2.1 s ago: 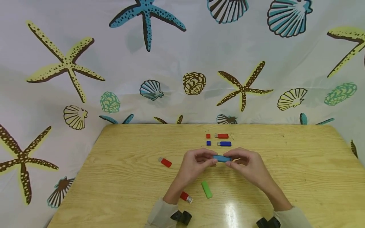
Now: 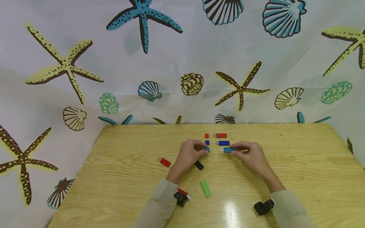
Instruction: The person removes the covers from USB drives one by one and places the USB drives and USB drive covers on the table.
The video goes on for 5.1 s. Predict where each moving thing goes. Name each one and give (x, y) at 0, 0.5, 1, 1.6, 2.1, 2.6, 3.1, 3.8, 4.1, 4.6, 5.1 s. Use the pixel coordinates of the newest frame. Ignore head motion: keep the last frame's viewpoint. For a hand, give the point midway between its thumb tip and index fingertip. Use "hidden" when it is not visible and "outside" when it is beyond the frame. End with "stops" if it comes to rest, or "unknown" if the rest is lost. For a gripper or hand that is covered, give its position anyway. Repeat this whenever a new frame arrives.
left hand: (196, 146) (197, 146) (196, 146) (197, 147) (196, 146) (192, 145) (186, 146) (182, 152) (182, 154) (184, 156) (184, 159)
right hand: (216, 146) (215, 146) (214, 146) (214, 147) (216, 146) (214, 146) (208, 147) (194, 153) (190, 156) (188, 161) (190, 162)

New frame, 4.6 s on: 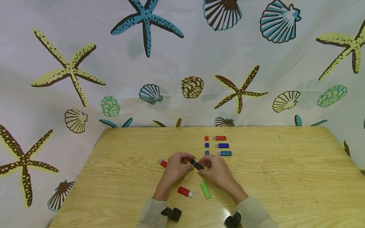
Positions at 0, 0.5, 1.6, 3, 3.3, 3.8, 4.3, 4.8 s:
black USB drive: (198, 166) (200, 167) (209, 165) (217, 165) stops
black USB cap: (193, 162) (193, 164) (201, 163) (209, 164) stops
left hand: (183, 157) (184, 160) (192, 159) (198, 160) (198, 160) (198, 160) (199, 160) (195, 158)
right hand: (188, 162) (189, 162) (198, 161) (206, 160) (206, 160) (207, 160) (207, 160) (211, 158)

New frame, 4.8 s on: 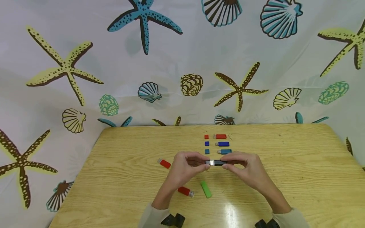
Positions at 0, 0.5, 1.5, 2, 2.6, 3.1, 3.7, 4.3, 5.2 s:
black USB drive: (219, 163) (236, 152) (232, 156) (231, 156) (228, 157) stops
black USB cap: (208, 163) (198, 156) (204, 158) (205, 158) (206, 158) stops
left hand: (195, 157) (188, 152) (193, 153) (194, 154) (195, 153) (197, 154) (197, 154) (197, 154) (194, 166)
right hand: (211, 157) (225, 149) (221, 151) (219, 151) (215, 153) stops

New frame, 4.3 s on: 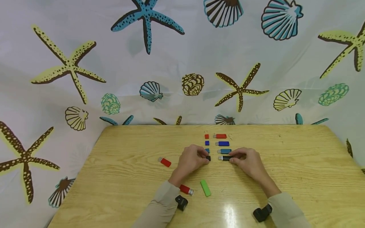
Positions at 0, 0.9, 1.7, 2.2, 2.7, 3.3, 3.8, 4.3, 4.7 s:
green USB drive: (206, 189) (206, 189) (208, 189) (214, 181) (220, 169) stops
green USB cap: (203, 182) (203, 182) (203, 183) (207, 179) (212, 168) stops
left hand: (197, 154) (194, 165) (194, 178) (197, 174) (202, 164) stops
right hand: (215, 153) (216, 154) (213, 157) (209, 160) (208, 164) stops

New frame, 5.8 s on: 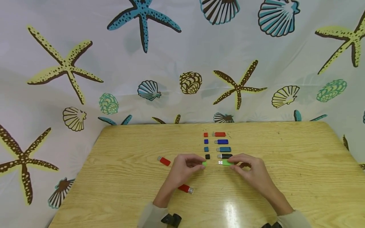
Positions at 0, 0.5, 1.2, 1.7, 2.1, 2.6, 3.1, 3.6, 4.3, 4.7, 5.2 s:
red USB drive: (184, 188) (184, 188) (184, 188) (184, 188) (184, 188) (184, 188) (184, 188) (184, 188) (182, 188) (188, 185) (203, 174)
clear USB cap: (191, 190) (191, 190) (191, 190) (191, 190) (191, 190) (191, 190) (191, 190) (191, 190) (191, 190) (196, 183) (210, 171)
left hand: (194, 159) (195, 158) (197, 159) (198, 159) (198, 158) (197, 159) (192, 160) (183, 167) (176, 181) (181, 178) (194, 169)
right hand: (215, 159) (215, 158) (214, 158) (214, 159) (214, 159) (214, 159) (214, 157) (213, 156) (206, 161) (200, 165) (199, 165)

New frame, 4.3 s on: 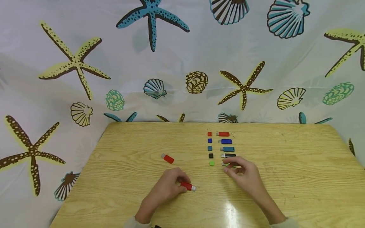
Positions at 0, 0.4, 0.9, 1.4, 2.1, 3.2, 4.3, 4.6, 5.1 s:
red USB drive: (186, 186) (193, 183) (207, 173) (218, 171) (222, 172) (222, 170) (226, 170) (227, 170) (237, 164)
clear USB cap: (194, 188) (199, 182) (214, 170) (222, 167) (223, 164) (219, 163) (217, 170) (217, 170) (206, 163)
left hand: (179, 179) (185, 176) (197, 168) (206, 164) (209, 161) (206, 158) (206, 164) (205, 163) (197, 157)
right hand: (210, 160) (204, 164) (203, 164) (209, 160) (212, 159) (209, 160) (211, 165) (213, 164) (223, 159)

